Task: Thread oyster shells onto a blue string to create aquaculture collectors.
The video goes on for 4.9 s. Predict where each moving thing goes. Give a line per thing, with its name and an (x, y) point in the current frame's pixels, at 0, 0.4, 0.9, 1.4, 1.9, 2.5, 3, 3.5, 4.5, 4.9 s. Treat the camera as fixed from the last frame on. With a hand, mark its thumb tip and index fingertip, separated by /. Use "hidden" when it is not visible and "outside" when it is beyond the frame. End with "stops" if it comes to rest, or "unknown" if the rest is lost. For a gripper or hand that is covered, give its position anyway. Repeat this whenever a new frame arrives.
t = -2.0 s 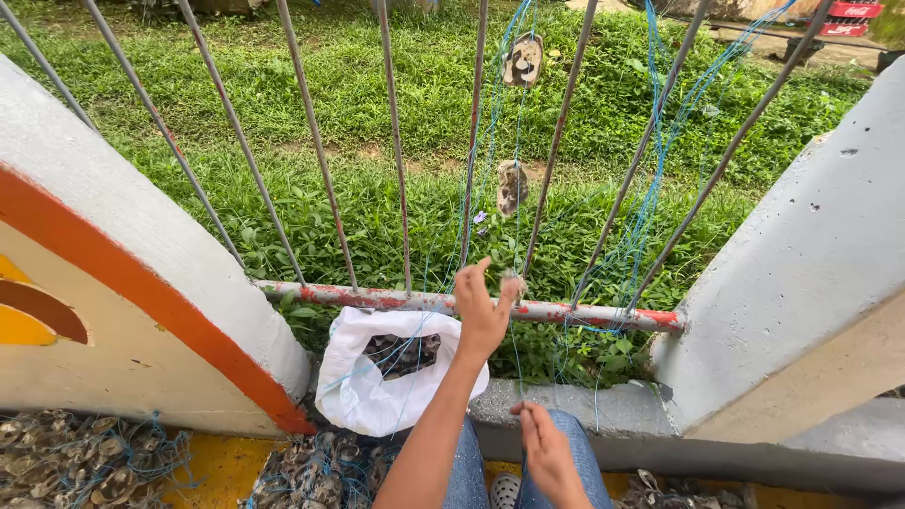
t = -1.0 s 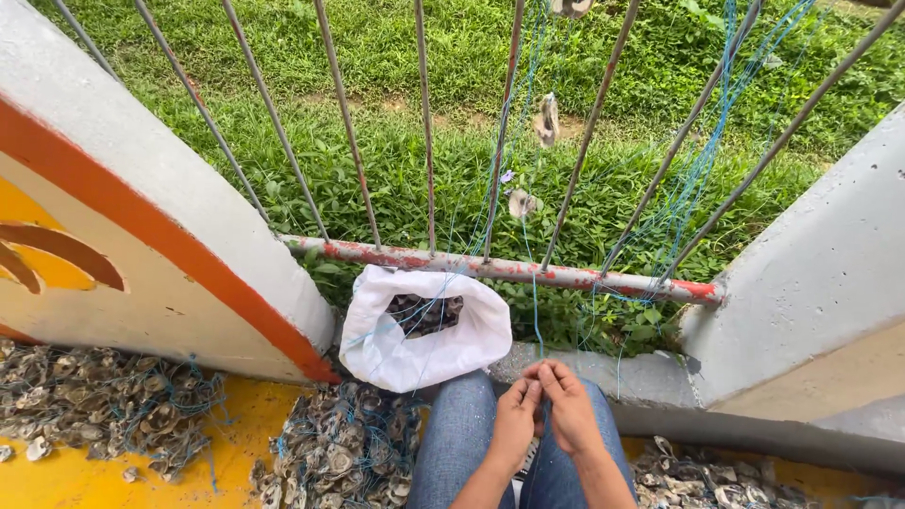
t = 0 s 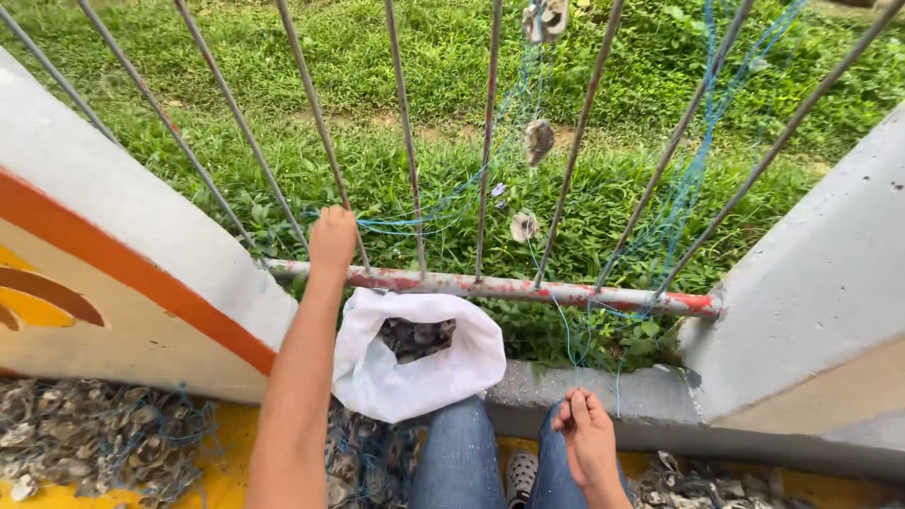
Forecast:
blue string strung with oyster shells: (540, 269) (547, 281) (533, 285) (540, 280) (525, 279) (499, 281) (523, 266) (519, 274) (566, 263) (566, 262)
bundle of loose blue strings: (460, 191) (489, 221) stops
large pale oyster shell: hidden hidden hidden hidden (441, 342) (495, 341) (552, 349) (512, 355) (523, 363) (519, 364)
left hand: (347, 222)/(347, 222) (394, 277)/(384, 256) (421, 367)/(426, 365) (430, 342)/(429, 332) (450, 359)/(428, 348) (467, 361)/(469, 344) (340, 413)/(326, 415) (511, 367)/(491, 337) (500, 359)/(534, 356) (499, 367)/(522, 345)
right hand: (578, 395)/(568, 396) (578, 402)/(566, 406) (560, 409)/(549, 413) (561, 406)/(550, 411) (550, 392)/(539, 396) (515, 341)/(512, 347) (551, 354)/(541, 358) (533, 359)/(530, 359) (585, 366)/(575, 355) (596, 362)/(599, 356)

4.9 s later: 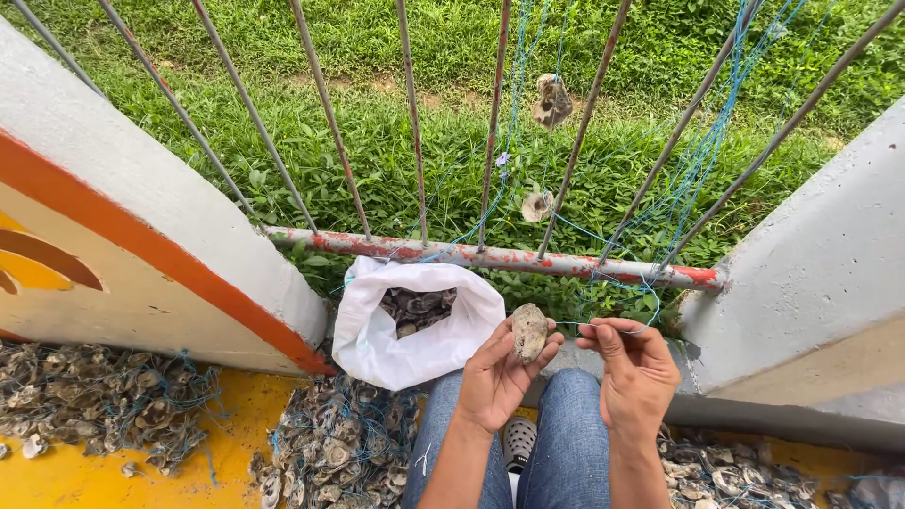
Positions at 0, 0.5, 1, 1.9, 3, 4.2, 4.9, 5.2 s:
blue string strung with oyster shells: (580, 229) (579, 232) (555, 231) (527, 233) (535, 264) stops
large pale oyster shell: (529, 331) (536, 332) (544, 340) (522, 346) (522, 312) (531, 312) stops
left hand: (509, 334)/(532, 312) (523, 344)/(533, 324) (542, 359)/(534, 345) (539, 349)/(532, 345) (528, 316)/(519, 301) (516, 316)/(520, 302) (526, 321)/(523, 312) (527, 322)/(524, 312)
right hand: (607, 330)/(611, 323) (582, 333)/(586, 325) (566, 333)/(562, 325) (537, 367)/(530, 355) (534, 364)/(534, 363) (538, 365)/(538, 362) (556, 364)/(550, 361) (564, 354)/(554, 355)

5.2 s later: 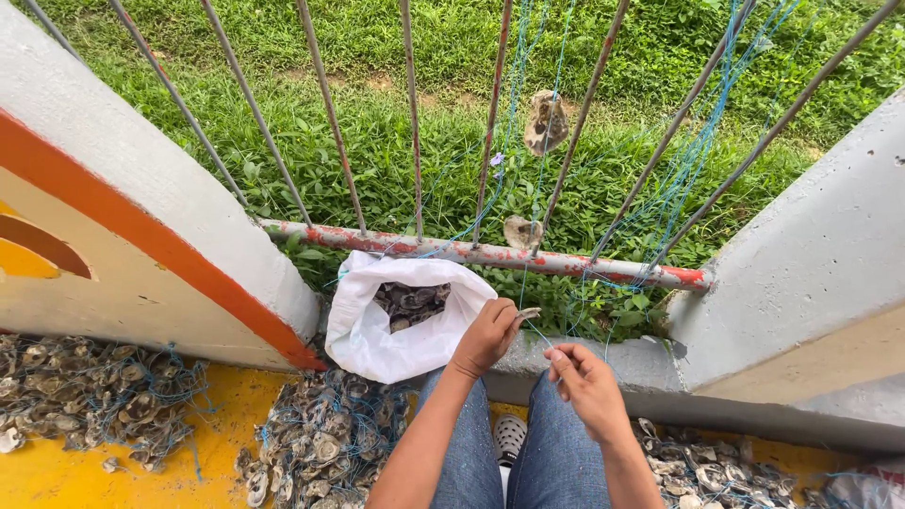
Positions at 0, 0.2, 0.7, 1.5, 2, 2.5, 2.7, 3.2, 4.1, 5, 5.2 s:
left hand: (519, 323)/(517, 312) (518, 318)/(514, 309) (520, 321)/(513, 314) (515, 321)/(511, 310) (510, 317)/(506, 311) (512, 319)/(510, 315) (510, 321)/(511, 318) (525, 323)/(525, 312) (501, 297)/(500, 297) (522, 314)/(517, 313) (518, 309)/(513, 312)
right hand: (555, 355)/(545, 356) (561, 348)/(560, 343) (528, 277)/(525, 272) (525, 299)/(527, 293) (552, 316)/(547, 314) (537, 363)/(537, 346) (524, 379)/(523, 367) (523, 390)/(521, 370) (516, 393)/(510, 369) (511, 393)/(510, 381) (513, 396)/(511, 380)

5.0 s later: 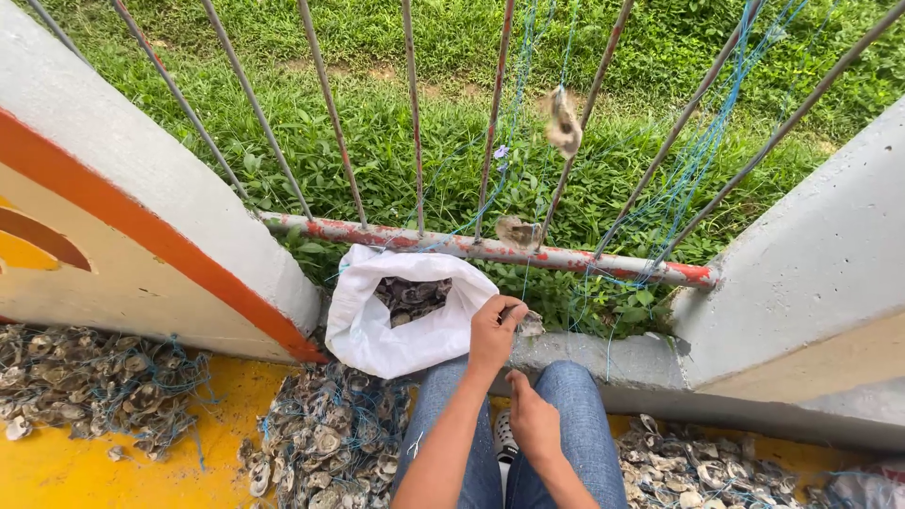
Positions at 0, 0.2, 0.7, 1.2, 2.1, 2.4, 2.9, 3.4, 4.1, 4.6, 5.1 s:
blue string strung with oyster shells: (527, 263) (525, 264) (516, 262) (524, 258) (538, 249) (533, 250) (527, 251) (536, 248) (541, 234) (551, 240) (553, 241)
large pale oyster shell: (527, 324) (527, 322) (517, 309) (534, 284) stops
small white oyster shell: hidden hidden hidden hidden hidden hidden hidden hidden (489, 343) (514, 362) (519, 363)
left hand: (525, 309)/(521, 307) (521, 303)/(516, 307) (525, 327)/(500, 296) (501, 341)/(508, 340) (405, 296)/(408, 281) (409, 313)/(412, 304) (405, 292)/(412, 285) (411, 274)/(409, 272) (488, 353)/(488, 327) (518, 371)/(520, 343) (510, 368)/(524, 339)
right hand: (514, 387)/(513, 376) (515, 390)/(514, 375) (517, 380)/(519, 372) (511, 380)/(510, 375) (516, 375)/(514, 378) (512, 373)/(510, 375) (509, 376)/(508, 379) (517, 370)/(514, 373) (534, 356)/(535, 347) (548, 355)/(558, 345) (547, 355)/(558, 347)

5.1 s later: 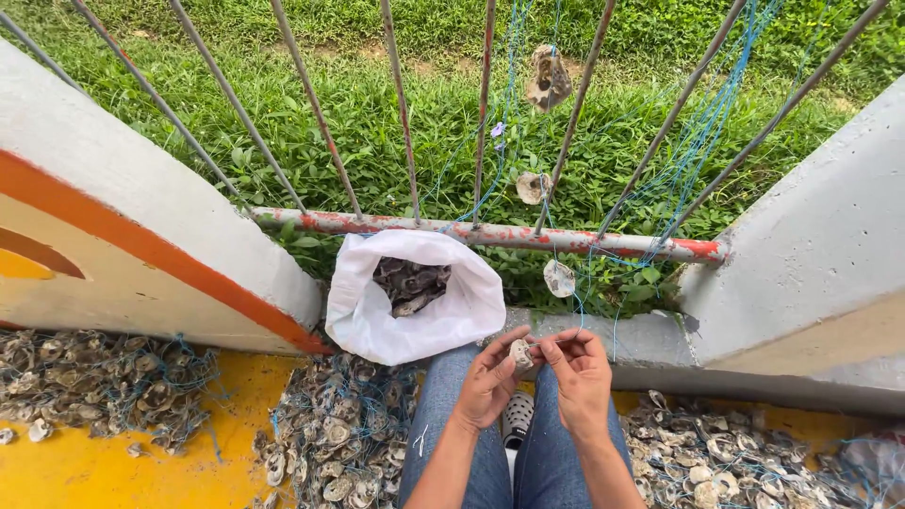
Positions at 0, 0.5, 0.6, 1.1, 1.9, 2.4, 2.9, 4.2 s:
blue string strung with oyster shells: (552, 226) (545, 222) (540, 222) (548, 220) (526, 230) (522, 235) (532, 239) (524, 239)
small white oyster shell: (520, 353) (526, 349) (527, 349) (528, 351) (522, 362) (527, 370) (531, 376) (533, 377)
left hand: (511, 359)/(525, 328) (523, 364)/(519, 347) (521, 357)/(525, 348) (520, 357)/(522, 350) (511, 343)/(514, 346) (522, 350)/(522, 342) (530, 354)/(531, 353) (526, 353)/(533, 359)
right hand: (549, 344)/(560, 335) (544, 347)/(550, 338) (546, 347)/(551, 337) (545, 346)/(551, 338) (540, 352)/(538, 340) (534, 362)/(530, 353) (543, 349)/(543, 346) (546, 365)/(544, 353)

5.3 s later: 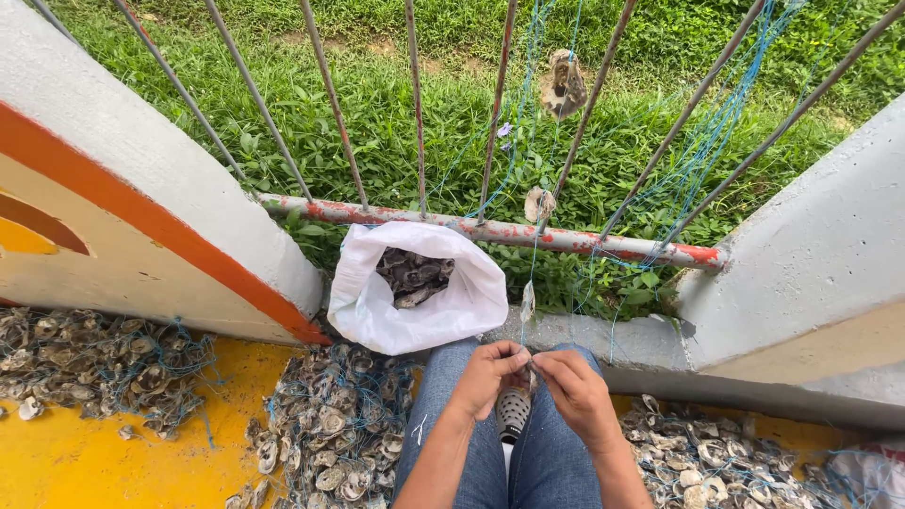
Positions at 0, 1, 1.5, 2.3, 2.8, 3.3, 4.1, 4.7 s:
blue string strung with oyster shells: (536, 243) (523, 237) (525, 228) (545, 238) (542, 243) (546, 247) (556, 246) (554, 249)
small white oyster shell: (529, 376) (524, 381) (527, 368) (528, 362) (523, 357) stops
left hand: (525, 353)/(526, 360) (511, 339)/(511, 342) (516, 338)/(518, 334) (518, 346)/(517, 339) (509, 350)/(514, 337) (519, 348)/(520, 343) (509, 349)/(503, 347) (518, 357)/(509, 351)
right hand: (543, 372)/(538, 358) (536, 366)/(536, 365) (538, 359)/(539, 351) (532, 342)/(532, 336) (528, 349)/(526, 342) (536, 347)/(531, 342) (534, 352)/(536, 346) (531, 352)/(535, 350)

